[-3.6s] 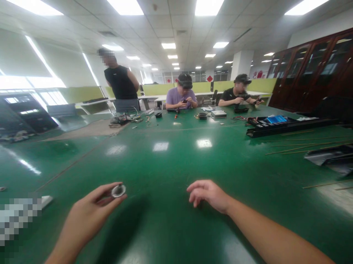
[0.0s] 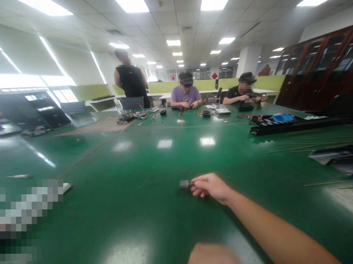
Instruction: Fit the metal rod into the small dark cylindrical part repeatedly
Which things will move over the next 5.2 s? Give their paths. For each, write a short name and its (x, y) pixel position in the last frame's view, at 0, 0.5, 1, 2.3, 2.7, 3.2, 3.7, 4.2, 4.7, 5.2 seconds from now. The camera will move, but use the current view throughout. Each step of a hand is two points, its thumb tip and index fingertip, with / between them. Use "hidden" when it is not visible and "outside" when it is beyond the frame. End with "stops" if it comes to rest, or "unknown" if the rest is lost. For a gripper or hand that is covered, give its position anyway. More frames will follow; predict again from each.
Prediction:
right hand: (194, 183)/(191, 183) (193, 183)/(191, 182) (189, 188)/(187, 188) (191, 191)/(190, 191) (192, 191)/(191, 190) (193, 190)/(192, 189) (194, 189)/(193, 188) (194, 187)/(194, 187) stops

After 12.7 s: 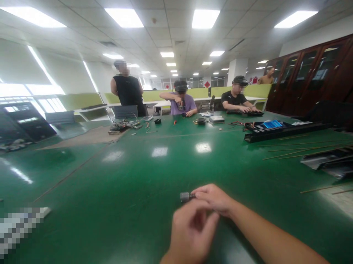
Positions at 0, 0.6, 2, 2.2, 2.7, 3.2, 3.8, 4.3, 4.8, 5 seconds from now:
left hand: (204, 203)/(202, 200) (184, 201)/(186, 191) (185, 205)/(187, 196) (184, 206)/(187, 196) (183, 206)/(186, 196) (183, 205)/(186, 195) (182, 203)/(185, 193) stops
right hand: (193, 196)/(190, 198) (191, 198)/(188, 197) (192, 204)/(192, 202) (192, 204)/(192, 202) (193, 203)/(193, 202) (194, 202)/(194, 201) (195, 201)/(194, 200) stops

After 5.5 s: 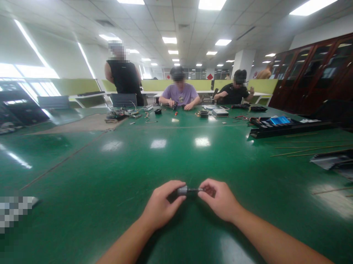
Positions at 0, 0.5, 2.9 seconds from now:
left hand: (182, 196)/(185, 186) (181, 195)/(184, 185) (172, 208)/(174, 187)
right hand: (200, 193)/(199, 193) (201, 192)/(200, 191) (196, 194)/(192, 196)

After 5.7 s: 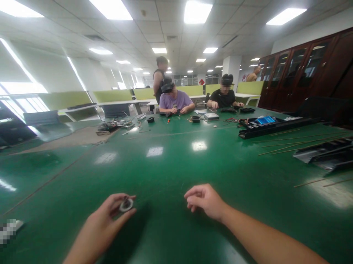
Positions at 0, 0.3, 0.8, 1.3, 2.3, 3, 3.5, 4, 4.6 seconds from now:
small dark gray cylindrical part: (126, 205) (174, 188) (180, 199) (180, 199) (180, 200) (180, 199) (181, 199) (179, 198) (177, 197)
short metal rod: hidden (180, 182) (190, 199) (192, 197) (193, 198) (192, 197) (194, 196) (192, 196) (190, 195)
left hand: (143, 204)/(138, 195) (178, 192)/(178, 185) (182, 204)/(185, 193) (182, 205)/(184, 196) (183, 205)/(184, 197) (182, 205)/(183, 195) (183, 204)/(183, 194) (181, 204)/(182, 194) (179, 203)/(180, 193)
right hand: (187, 201)/(185, 199) (195, 197)/(190, 185) (193, 204)/(187, 193) (192, 205)/(186, 198) (188, 203)/(186, 201) (190, 202)/(187, 200) (190, 202)/(189, 200) (190, 201)/(189, 199) (189, 199)/(190, 199)

